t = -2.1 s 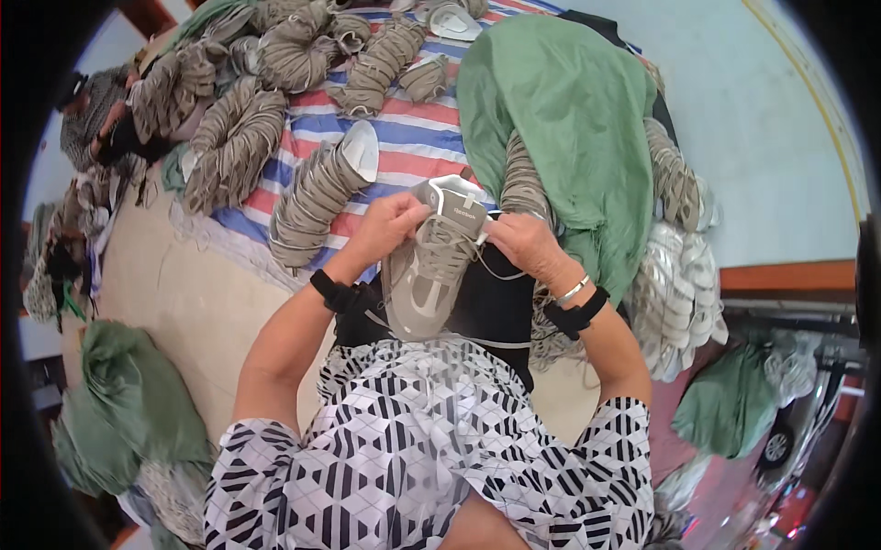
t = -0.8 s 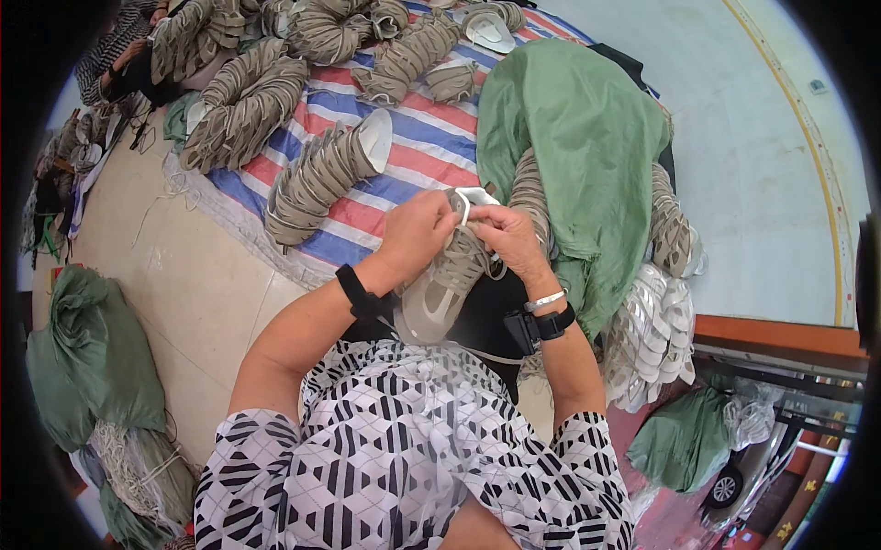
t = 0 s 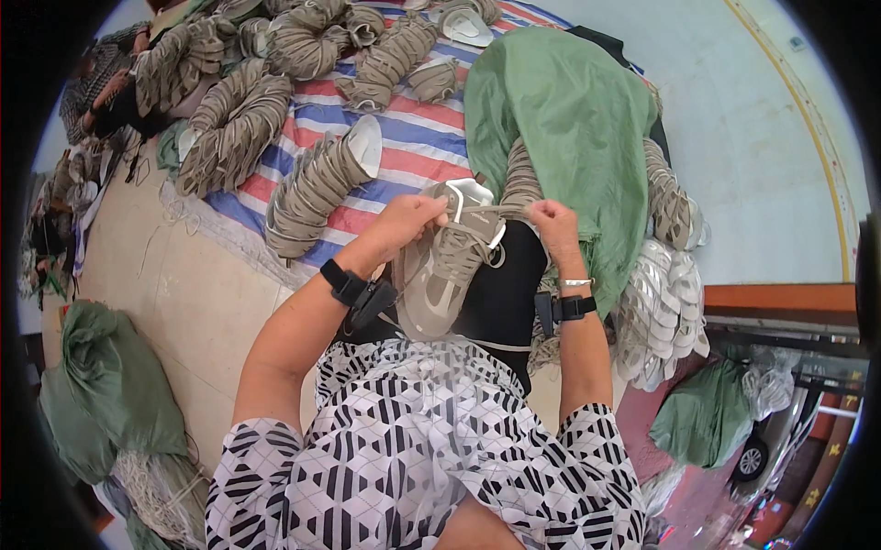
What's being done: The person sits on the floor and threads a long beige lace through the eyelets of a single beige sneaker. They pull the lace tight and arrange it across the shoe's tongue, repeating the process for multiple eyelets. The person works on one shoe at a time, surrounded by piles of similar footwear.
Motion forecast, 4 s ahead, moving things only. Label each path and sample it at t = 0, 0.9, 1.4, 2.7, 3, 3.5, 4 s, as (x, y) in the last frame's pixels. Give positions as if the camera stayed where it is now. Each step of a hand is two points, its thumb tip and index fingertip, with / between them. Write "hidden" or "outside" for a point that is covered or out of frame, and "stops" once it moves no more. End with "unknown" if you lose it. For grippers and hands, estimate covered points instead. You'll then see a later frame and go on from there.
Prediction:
beige sneaker upper: (443, 261) (416, 255) (399, 234) hidden hidden hidden hidden
beige sneaker upper: hidden hidden hidden (437, 241) (433, 253) (442, 260) (450, 273)
beige shoelace: (465, 236) (421, 243) (388, 217) hidden hidden hidden hidden
left hand: (445, 200)/(440, 224) (390, 212)/(382, 219) (380, 170)/(392, 169) (415, 176)/(424, 183) (404, 175)/(413, 181) (438, 230)/(439, 178) (447, 236)/(445, 183)
right hand: (524, 211)/(525, 212) (481, 234)/(472, 230) (472, 235)/(457, 226) (477, 173)/(469, 164) (473, 182)/(458, 169) (477, 221)/(480, 198) (471, 219)/(490, 182)

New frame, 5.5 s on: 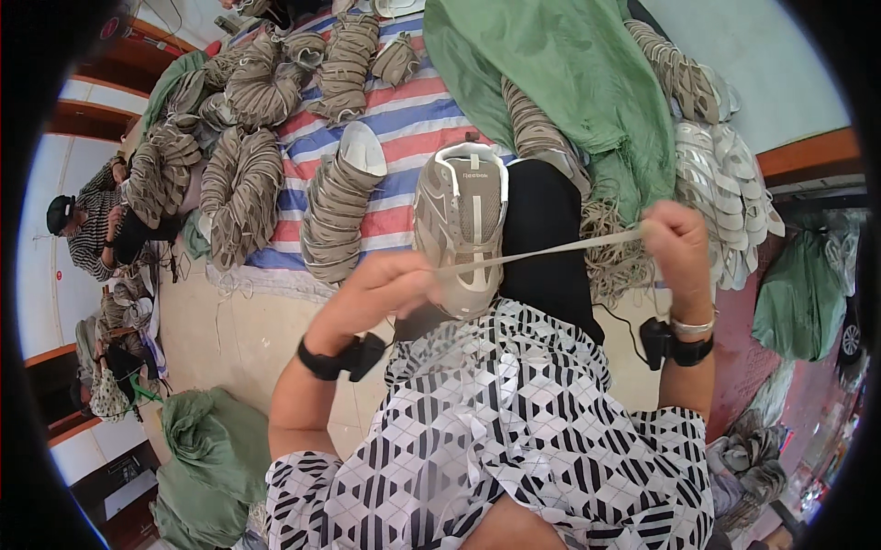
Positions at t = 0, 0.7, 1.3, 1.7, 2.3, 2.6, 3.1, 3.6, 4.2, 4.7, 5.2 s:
beige sneaker upper: (463, 227) (463, 227) (465, 216) (462, 225) (466, 227) (466, 227) (468, 198) (467, 200) (444, 221) stops
long beige shoelace: (537, 253) (560, 252) (482, 226) (473, 245) (476, 248) (475, 247) (505, 224) (505, 230) hidden hidden (481, 247)
left hand: (429, 275)/(433, 300) (483, 276)/(479, 279) (485, 294)/(493, 287) (449, 231)/(439, 229) (464, 231)/(442, 231) (462, 237)/(441, 239) (476, 232)/(467, 224) (499, 245)/(491, 233) (138, 496)/(104, 473) outside unknown
right hand: (635, 225)/(652, 247) (467, 271)/(449, 249) (488, 170)/(485, 183) (499, 225)/(497, 230) (497, 238)/(500, 240) (488, 244)/(490, 247) (517, 229)/(518, 228) (508, 225)/(513, 227) (500, 220)/(500, 224) (499, 223)/(499, 225) (500, 256)/(493, 246)

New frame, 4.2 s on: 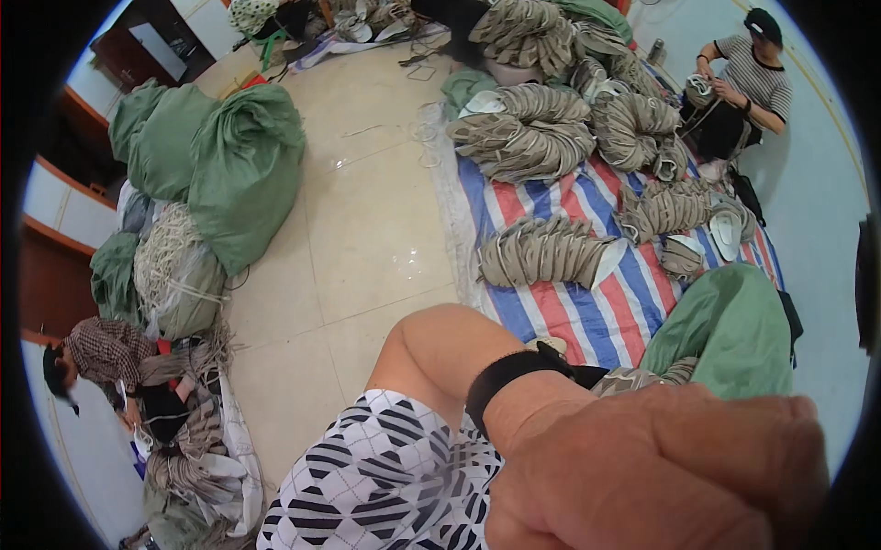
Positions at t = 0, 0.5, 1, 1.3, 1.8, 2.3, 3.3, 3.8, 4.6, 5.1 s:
beige sneaker upper: (628, 382) (628, 382) (628, 382) (628, 382) (611, 411) (604, 410) (604, 410) (604, 410) (604, 414) (617, 417)
long beige shoelace: hidden hidden (599, 437) (594, 443) (606, 448) (622, 442) (578, 414) (600, 431) (584, 443) (595, 446)
right hand: (615, 436)/(611, 436) (613, 436)/(609, 435) (597, 454)/(599, 443) (581, 479)/(577, 473) (601, 477)/(594, 473) (640, 541)/(651, 532) outside (640, 476)/(635, 472) (593, 450)/(588, 450) (603, 443)/(607, 442)

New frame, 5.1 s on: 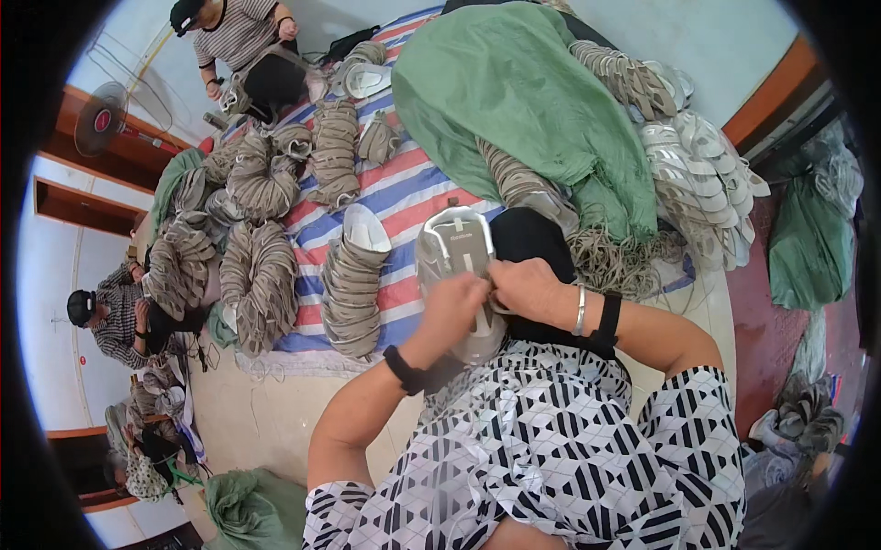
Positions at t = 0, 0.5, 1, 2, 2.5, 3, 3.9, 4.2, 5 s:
long beige shoelace: (493, 300) (505, 309) (488, 312) (512, 281) (478, 298) (496, 285) (478, 289) (469, 289) (481, 294)
left hand: (483, 287)/(483, 277) (478, 278)/(475, 282) (473, 288)/(466, 290) (436, 274)/(438, 264) (449, 304)/(455, 306) (459, 302)/(454, 310) (467, 299)/(463, 300) (461, 293)/(454, 282) (464, 301)/(458, 289)
right hand: (493, 289)/(495, 282) (493, 293)/(493, 285) (487, 290)/(489, 290) (645, 196)/(634, 189) (508, 248)/(506, 260) (551, 239)/(547, 248) (482, 289)/(468, 288) (475, 293)/(469, 287) (474, 285)/(472, 277)

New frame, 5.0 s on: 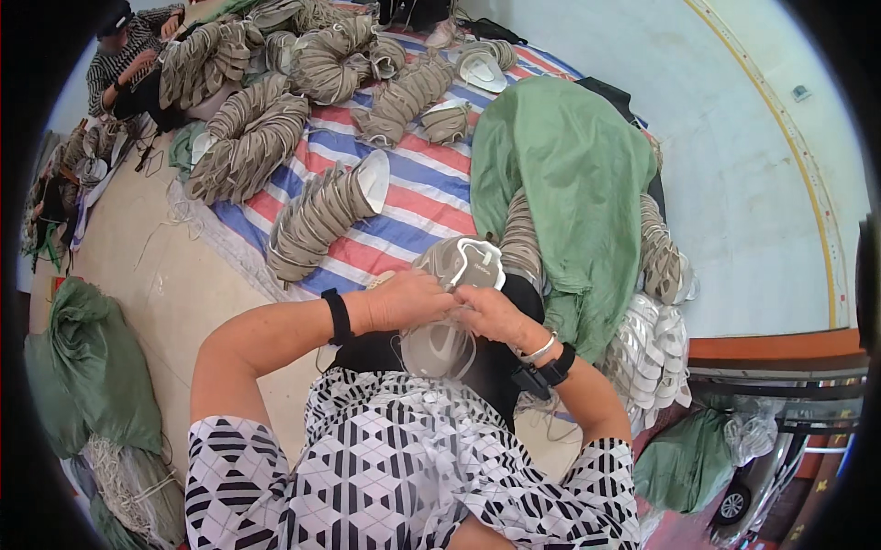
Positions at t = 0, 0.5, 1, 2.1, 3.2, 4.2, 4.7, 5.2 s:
long beige shoelace: (454, 324) (457, 333) (470, 327) (472, 323) (655, 307) (468, 325) (472, 332) (486, 316)
left hand: (436, 319)/(441, 307) (440, 321)/(442, 309) (459, 312)/(448, 308) (500, 237)/(496, 241) (590, 308)/(575, 329) (416, 316)/(417, 308) (436, 302)/(441, 296) (431, 329)/(428, 307)
right hand: (454, 313)/(456, 305) (454, 310)/(455, 306) (480, 241)/(475, 249) (508, 223)/(487, 220) unknown

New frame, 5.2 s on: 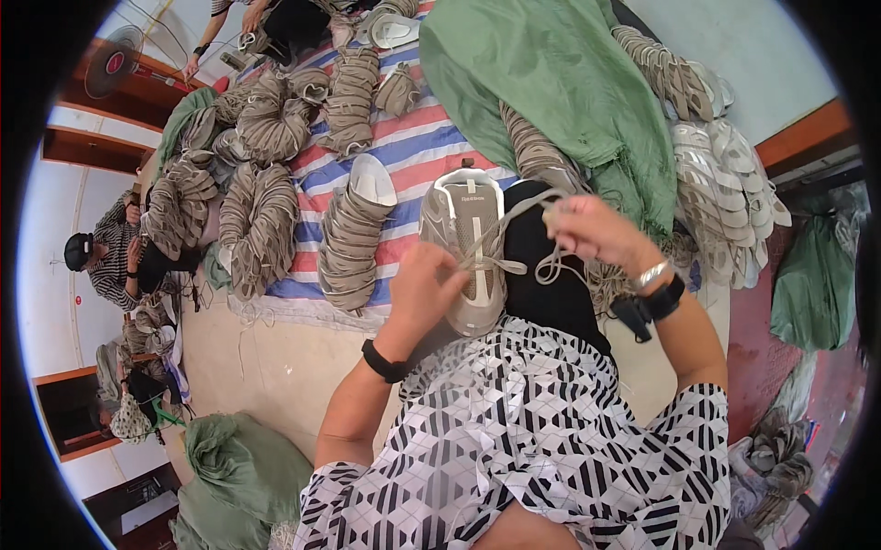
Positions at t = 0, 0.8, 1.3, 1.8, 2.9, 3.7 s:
long beige shoelace: (507, 241) (480, 182) (532, 232) (502, 252) (518, 265) (501, 265)
left hand: (464, 282)/(450, 264) (456, 240)/(449, 222) (431, 224)/(439, 234) (193, 321)/(191, 320) (434, 253)/(443, 264) (450, 252)/(446, 265)
right hand: (546, 216)/(552, 231) (469, 42)/(495, 62) (659, 186)/(660, 190) (704, 290)/(698, 296) (750, 305)/(753, 291) (679, 245)/(676, 237)

